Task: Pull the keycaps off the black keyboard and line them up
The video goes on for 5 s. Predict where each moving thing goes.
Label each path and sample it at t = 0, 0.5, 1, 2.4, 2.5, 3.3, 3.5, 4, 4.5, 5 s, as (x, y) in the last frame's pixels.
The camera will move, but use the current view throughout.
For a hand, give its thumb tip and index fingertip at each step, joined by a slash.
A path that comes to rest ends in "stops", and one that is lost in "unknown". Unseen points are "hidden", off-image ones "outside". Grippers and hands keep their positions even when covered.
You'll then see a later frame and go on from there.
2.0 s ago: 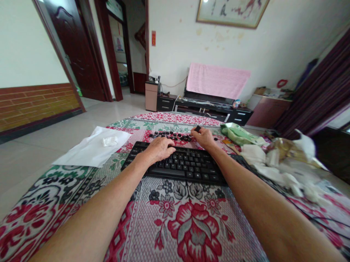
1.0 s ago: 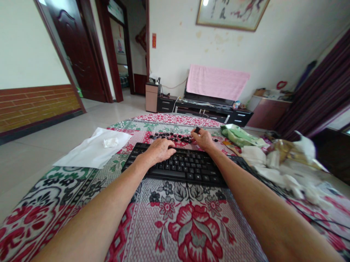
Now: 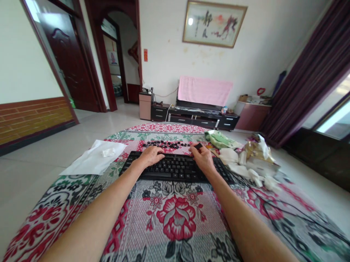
black-handled wire keycap puller: (197, 147) (204, 149) (202, 150) (179, 148) (180, 149) (181, 150) (182, 148) (185, 146) (182, 150) (186, 148)
right hand: (191, 147)/(190, 148) (199, 147)/(196, 149) (197, 148)/(194, 150) (177, 153)/(176, 153) (177, 153)/(175, 153) (177, 153)/(175, 154) (178, 151)/(177, 152) (180, 149)/(180, 149) (181, 155)/(178, 154) (181, 148)/(179, 148)

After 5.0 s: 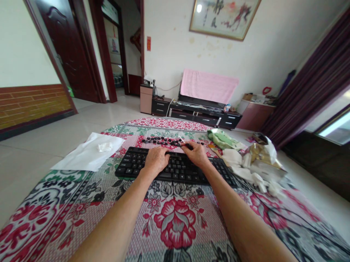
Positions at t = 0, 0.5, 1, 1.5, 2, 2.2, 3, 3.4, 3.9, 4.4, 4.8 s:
black-handled wire keycap puller: (188, 146) (187, 143) (192, 140) (184, 137) (185, 136) (187, 136) (188, 139) (192, 133) (196, 144) (189, 151) (187, 150)
right hand: (183, 147)/(181, 146) (184, 145)/(184, 145) (188, 140)/(187, 142) (182, 137)/(179, 137) (184, 136)/(180, 137) (185, 137)/(182, 137) (187, 141)/(182, 141) (190, 133)/(186, 135) (190, 146)/(189, 146) (184, 155)/(182, 156) (183, 155)/(181, 156)

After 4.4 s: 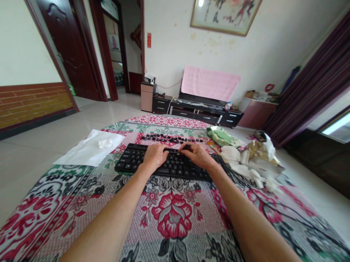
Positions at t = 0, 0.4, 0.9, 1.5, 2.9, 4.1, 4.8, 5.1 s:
black-handled wire keycap puller: (186, 147) (185, 146) (185, 147) (183, 145) (197, 141) (193, 136) stops
right hand: (182, 151)/(180, 153) (181, 151)/(179, 152) (181, 151)/(178, 154) (180, 149)/(178, 152) (191, 144)/(191, 144) (190, 139)/(188, 141) stops

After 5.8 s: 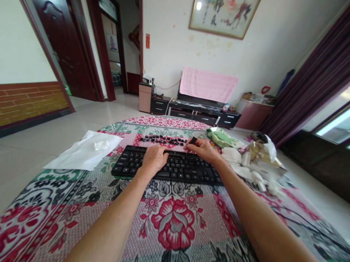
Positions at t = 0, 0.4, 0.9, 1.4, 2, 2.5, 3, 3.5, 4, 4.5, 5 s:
black-handled wire keycap puller: (192, 141) (191, 147) (189, 149) (186, 149) (189, 148) (189, 148) (188, 149) (191, 146) (191, 147) (189, 149) (186, 153)
right hand: (188, 146)/(186, 147) (187, 152)/(185, 154) (185, 154)/(183, 156) (184, 154)/(181, 156) (185, 153)/(183, 155) (186, 154)/(184, 156) (185, 154)/(183, 157) (187, 152)/(185, 153) (187, 153)/(185, 152) (187, 152)/(186, 154) (180, 158)/(184, 160)

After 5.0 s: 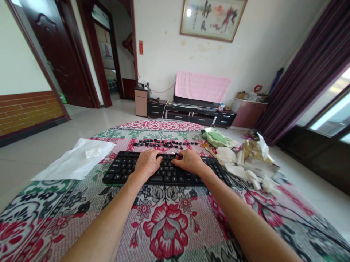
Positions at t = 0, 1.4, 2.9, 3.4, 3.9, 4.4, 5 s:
black-handled wire keycap puller: (179, 155) (189, 144) (185, 144) (191, 144) (200, 143) (202, 144) (191, 152)
right hand: (173, 161)/(178, 162) (183, 144)/(189, 148) (182, 148)/(181, 147) unknown

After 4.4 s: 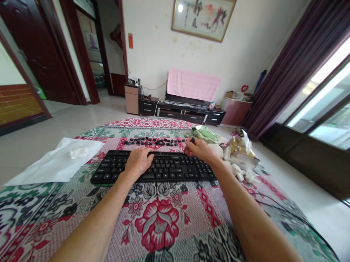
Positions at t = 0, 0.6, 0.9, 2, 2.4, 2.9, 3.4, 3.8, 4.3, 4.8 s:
black-handled wire keycap puller: (192, 140) (182, 149) (182, 149) (182, 150) (181, 148) (182, 146) (180, 148) (185, 144) (180, 147) (173, 147)
left hand: (152, 154)/(153, 151) (153, 155)/(153, 151) (153, 154)/(153, 152) (153, 154)/(153, 151) (152, 154)/(153, 151) (152, 154)/(153, 151) (153, 154)/(153, 151) (153, 155)/(153, 151) (155, 151)/(157, 148) (163, 154)/(166, 152)
right hand: (185, 142)/(186, 147) (177, 153)/(175, 153) (177, 154)/(176, 153) (177, 154)/(176, 155) (177, 153)/(177, 153) (177, 148)/(177, 152) (175, 150)/(176, 152) (180, 144)/(181, 148) (175, 145)/(175, 148) (167, 150)/(166, 151)

